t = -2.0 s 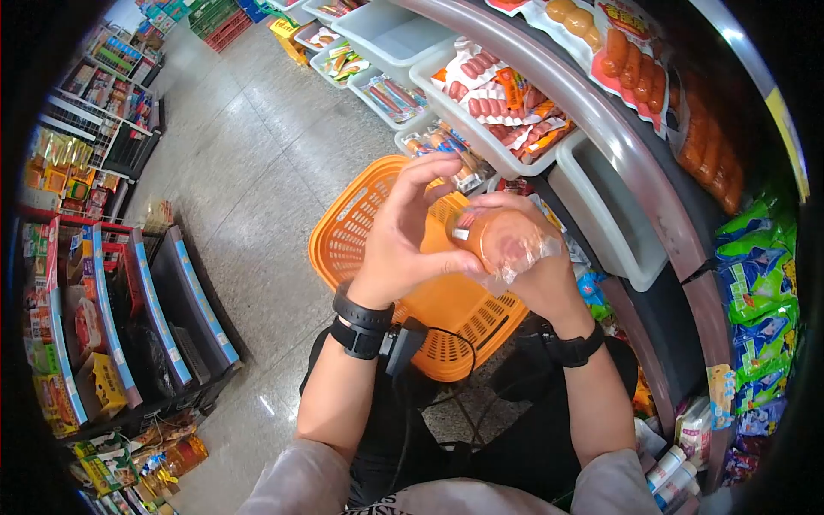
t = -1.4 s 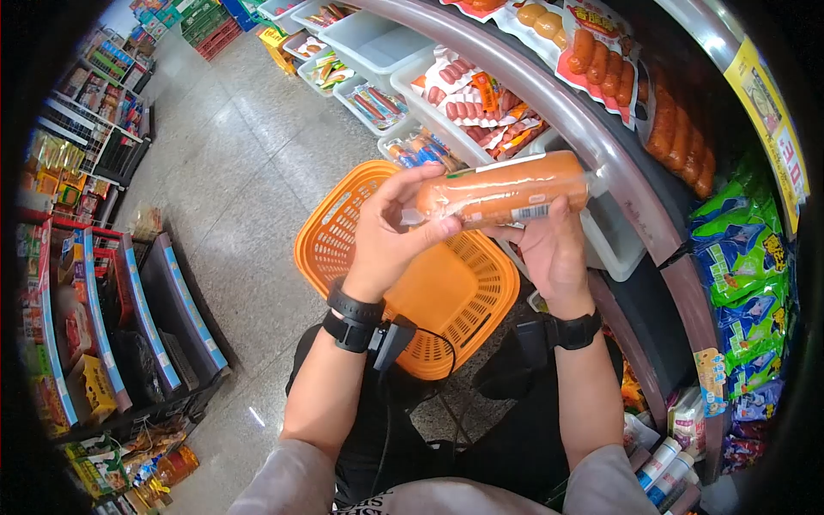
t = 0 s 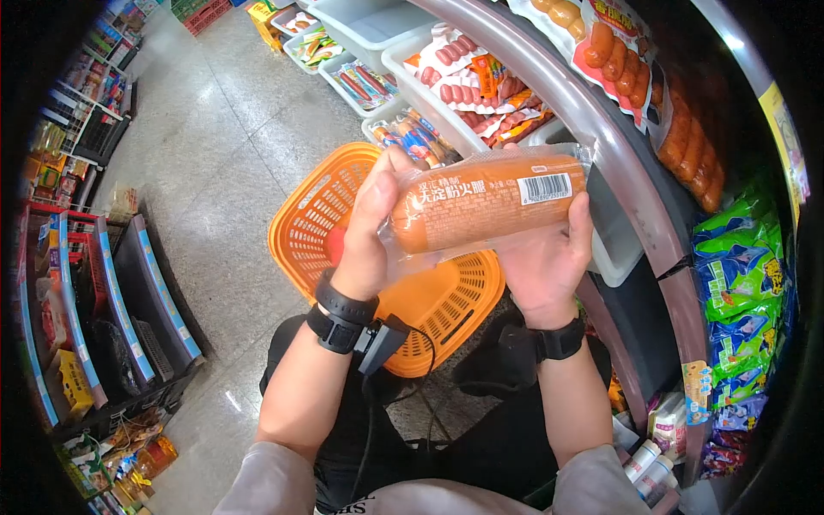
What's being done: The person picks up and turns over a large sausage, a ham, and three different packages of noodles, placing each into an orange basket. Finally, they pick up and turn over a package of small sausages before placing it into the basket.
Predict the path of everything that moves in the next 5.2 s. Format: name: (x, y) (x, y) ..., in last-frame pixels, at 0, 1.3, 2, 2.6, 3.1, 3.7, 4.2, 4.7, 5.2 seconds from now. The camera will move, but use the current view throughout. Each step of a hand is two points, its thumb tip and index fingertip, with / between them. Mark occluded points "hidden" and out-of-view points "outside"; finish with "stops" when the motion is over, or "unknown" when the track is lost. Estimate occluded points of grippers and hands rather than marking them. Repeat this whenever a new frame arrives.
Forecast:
large orange-brown sausage in clear wrap with green label: (487, 202) (475, 205) (473, 204) (475, 208) (472, 211) (469, 213) (471, 212) (471, 211) (506, 185)
left hand: (381, 167)/(415, 184) (356, 162)/(409, 183) (352, 157)/(402, 184) (352, 171)/(406, 185) (354, 188)/(407, 184) (347, 181)/(408, 185) (347, 179)/(408, 186) (347, 179)/(408, 186) (416, 176)/(413, 157)
right hand: (591, 192)/(541, 147) (544, 237)/(527, 150) (540, 241)/(516, 158) (536, 251)/(528, 147) (539, 251)/(537, 140) unknown

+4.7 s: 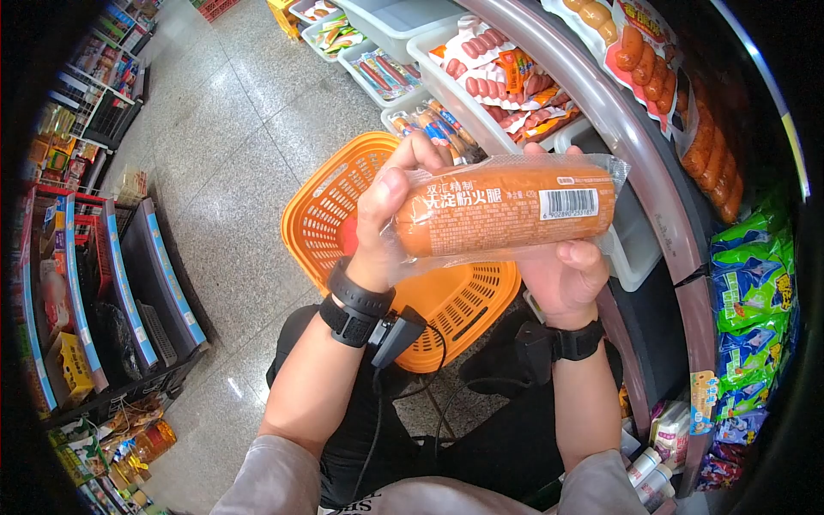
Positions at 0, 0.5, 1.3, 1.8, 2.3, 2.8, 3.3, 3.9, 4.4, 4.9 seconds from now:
large orange-brown sausage in clear wrap with green label: (505, 206) (536, 183) (482, 211) (477, 211) (487, 192) (520, 224) (481, 179) (472, 166) (479, 168) (490, 169)
left hand: (381, 164)/(439, 177) (445, 167)/(440, 148) (490, 216)/(495, 139) (478, 215)/(493, 138) (388, 175)/(458, 101) (496, 207)/(510, 170) (489, 211)/(476, 156) (373, 140)/(445, 122) (388, 148)/(442, 120) (425, 171)/(438, 112)
right hand: (571, 250)/(563, 138) (546, 208)/(601, 153) (519, 236)/(525, 179) (514, 233)/(513, 177) (540, 229)/(589, 159) (575, 190)/(580, 147) (543, 210)/(547, 170) (569, 205)/(561, 147) (571, 201)/(564, 148) (578, 204)/(565, 149)

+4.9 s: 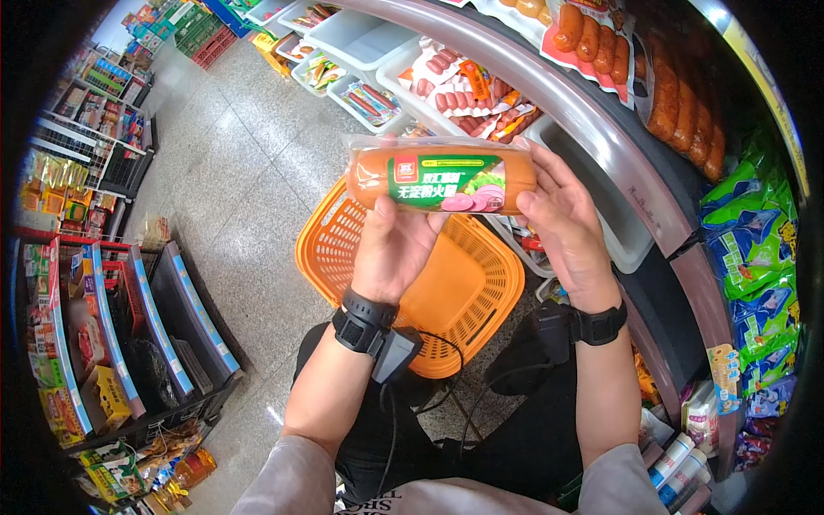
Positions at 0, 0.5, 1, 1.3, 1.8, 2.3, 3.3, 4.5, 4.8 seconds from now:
large orange-brown sausage in clear wrap with green label: (442, 180) (443, 182) (444, 183) (444, 183) (440, 178) (361, 183) hidden outside outside
right hand: (526, 196)/(518, 145) (530, 191)/(522, 144) (528, 194)/(522, 142) (528, 195)/(523, 141) (516, 194)/(518, 152) (451, 234)/(456, 187) (475, 248)/(475, 228) (426, 222)/(428, 209) (428, 218)/(430, 207)

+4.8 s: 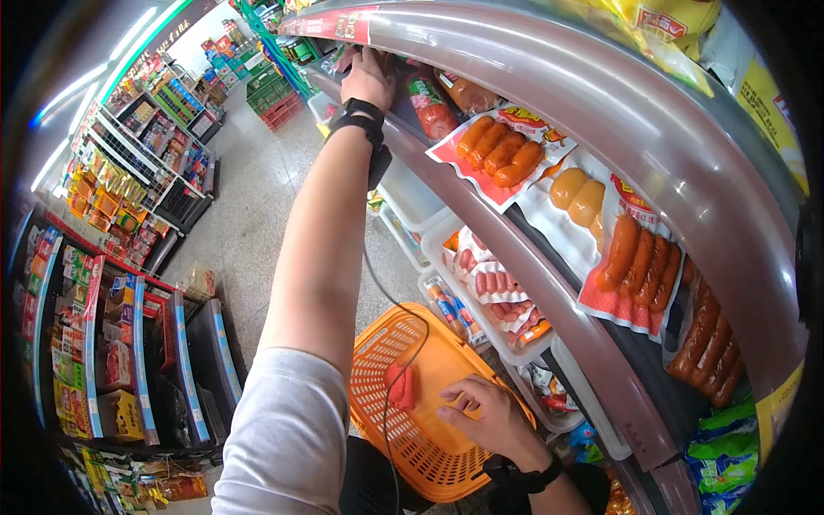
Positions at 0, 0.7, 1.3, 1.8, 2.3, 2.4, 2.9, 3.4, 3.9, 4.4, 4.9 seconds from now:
pink rectangular ham with green label: (390, 71) (374, 352) (473, 425) (471, 429) (474, 433) (474, 433) (472, 438) (472, 436) (473, 430) (467, 436) (460, 417)
left hand: (398, 79)/(372, 41) (350, 344)/(398, 326) (435, 416)/(470, 386) (419, 415)/(465, 404) (421, 431)/(463, 403) (420, 429)/(460, 400) (422, 434)/(461, 402) (425, 429)/(462, 398) (419, 427)/(458, 402) (419, 429)/(461, 404) (406, 412)/(455, 389)
right hand: (442, 411)/(448, 396) (438, 453)/(476, 366) (468, 464)/(488, 420) (518, 408)/(484, 399) (525, 414)/(487, 405) (522, 418)/(487, 407) (519, 430)/(485, 407) (512, 435)/(486, 411) unknown

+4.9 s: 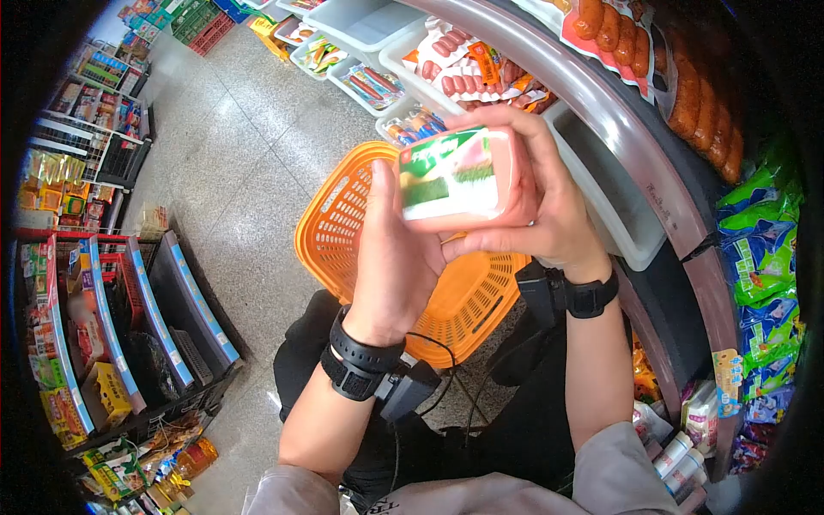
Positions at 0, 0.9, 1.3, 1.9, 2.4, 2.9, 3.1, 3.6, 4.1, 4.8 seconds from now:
pink rectangular ham with green label: (463, 179) (461, 175) (446, 184) (448, 196) (446, 196) (455, 196) (459, 184) (443, 197) (452, 198) (447, 187)
left hand: (397, 160)/(449, 145) (389, 157)/(446, 154) (449, 206)/(406, 135) (369, 199)/(413, 138) (367, 201)/(413, 139) (402, 221)/(411, 136) (416, 193)/(410, 136) (457, 207)/(430, 145) (419, 209)/(430, 140) (463, 204)/(440, 140)
right hand: (471, 251)/(484, 108) (474, 214)/(472, 134) (454, 225)/(467, 112) (451, 256)/(466, 120) (450, 259)/(467, 120) (453, 253)/(470, 127) (450, 242)/(476, 123) (434, 243)/(440, 133) (439, 246)/(448, 130) (442, 226)/(442, 122)

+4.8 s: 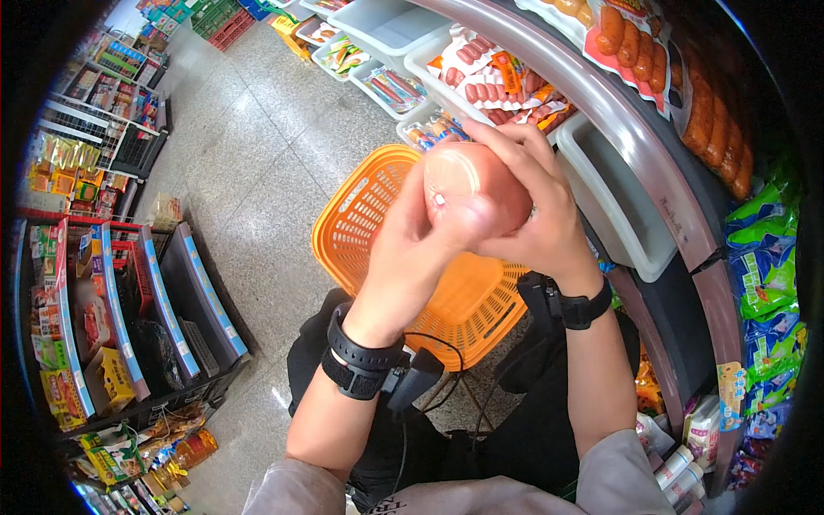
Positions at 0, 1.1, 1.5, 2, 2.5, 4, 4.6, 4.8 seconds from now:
pink rectangular ham with green label: (474, 192) (462, 194) (467, 199) (479, 185) (466, 148) outside outside hidden
left hand: (491, 208)/(468, 147) (378, 155)/(447, 156) (403, 156)/(450, 154) (509, 215)/(471, 147) (459, 150)/(445, 133) outside outside unknown
right hand: (466, 229)/(473, 130) (461, 252)/(499, 128) (448, 255)/(494, 136) (461, 217)/(493, 109) (485, 182)/(475, 134) (428, 106)/(420, 85) (430, 99)/(426, 84) (435, 105)/(430, 90)

